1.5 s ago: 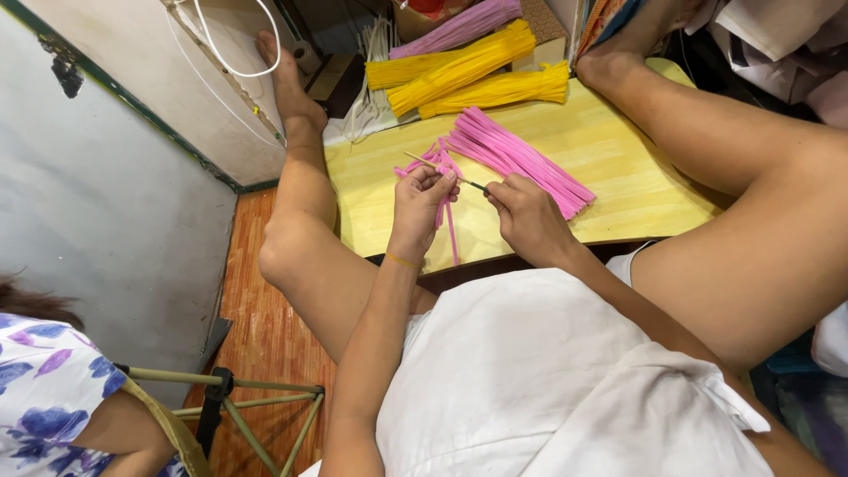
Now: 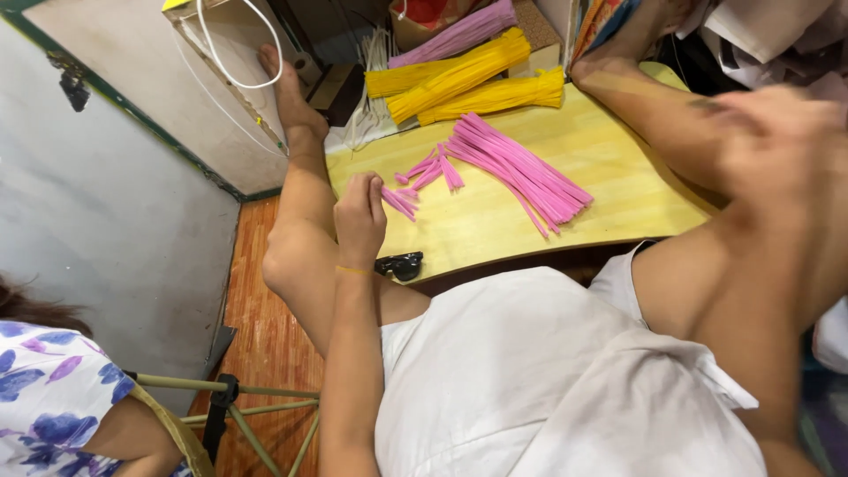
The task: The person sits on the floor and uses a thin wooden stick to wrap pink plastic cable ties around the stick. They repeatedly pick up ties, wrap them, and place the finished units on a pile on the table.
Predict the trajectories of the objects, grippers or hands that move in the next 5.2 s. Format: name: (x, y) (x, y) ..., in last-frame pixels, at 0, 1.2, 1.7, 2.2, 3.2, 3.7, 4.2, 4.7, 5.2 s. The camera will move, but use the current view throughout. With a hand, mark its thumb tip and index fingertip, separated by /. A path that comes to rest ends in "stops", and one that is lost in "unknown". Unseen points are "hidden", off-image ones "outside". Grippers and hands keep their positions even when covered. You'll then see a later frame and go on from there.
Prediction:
thin wooden stick with dark green end: (702, 105) (464, 199) (474, 200) (487, 188) (468, 194) (494, 207) (488, 217) (460, 212) (448, 210)
pink pipe-cleaner tuft with long tail: (398, 201) (456, 158) (432, 157) (484, 165) (490, 191) (493, 207) (495, 212) (480, 203) (460, 199)
left hand: (374, 181)/(379, 187) (446, 174)/(443, 160) (420, 173)/(421, 165) (472, 189)/(471, 170) (465, 183)/(466, 171) (502, 206)/(496, 181) (506, 220)/(503, 208) (478, 205)/(490, 195) (466, 206)/(464, 176)
right hand: (746, 135)/(713, 98) (501, 227)/(486, 231) (509, 227)/(496, 232) (509, 225)/(494, 229) (538, 192)/(544, 164) (552, 189)/(544, 188) (498, 192)/(495, 191) (479, 197)/(477, 190) (512, 183)/(516, 184)

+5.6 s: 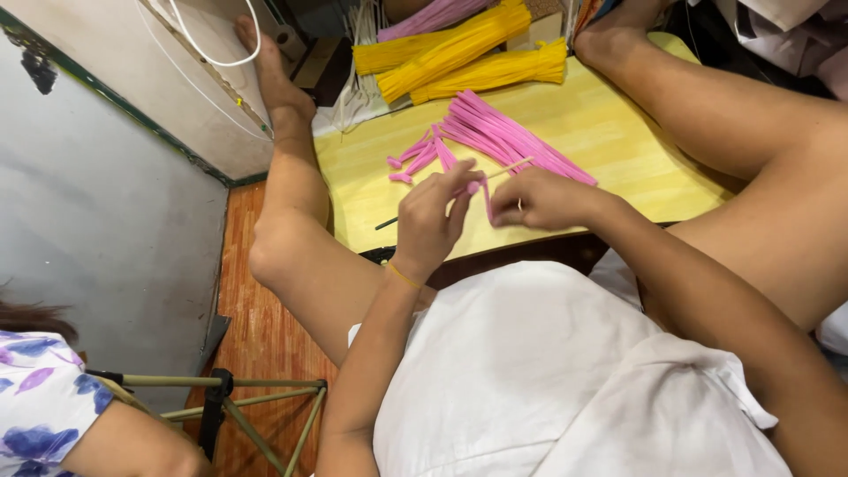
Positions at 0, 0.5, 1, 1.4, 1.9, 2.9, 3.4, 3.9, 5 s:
thin wooden stick with dark green end: (454, 192) (459, 198) (465, 200) (478, 208) (466, 217) (460, 223) (443, 210) (438, 188) (446, 197)
pink pipe-cleaner tuft with long tail: (473, 188) (469, 190) (470, 185) (488, 200) (489, 209) (479, 218) (495, 207) (478, 188) (498, 190)
left hand: (473, 186)/(477, 159) (478, 189)/(475, 148) (478, 188)/(463, 149) (500, 209)/(489, 164) (491, 218)/(497, 176) (480, 224)/(490, 183) (489, 217)/(496, 216) (463, 185)/(466, 180) (486, 190)/(487, 186)
right hand: (496, 223)/(488, 224) (490, 213)/(487, 215) (492, 205)/(494, 208) (520, 184)/(520, 185) (531, 199)/(527, 207) (514, 213)/(537, 210) (513, 204)/(513, 213) (499, 178)/(502, 195) (498, 183)/(515, 193)

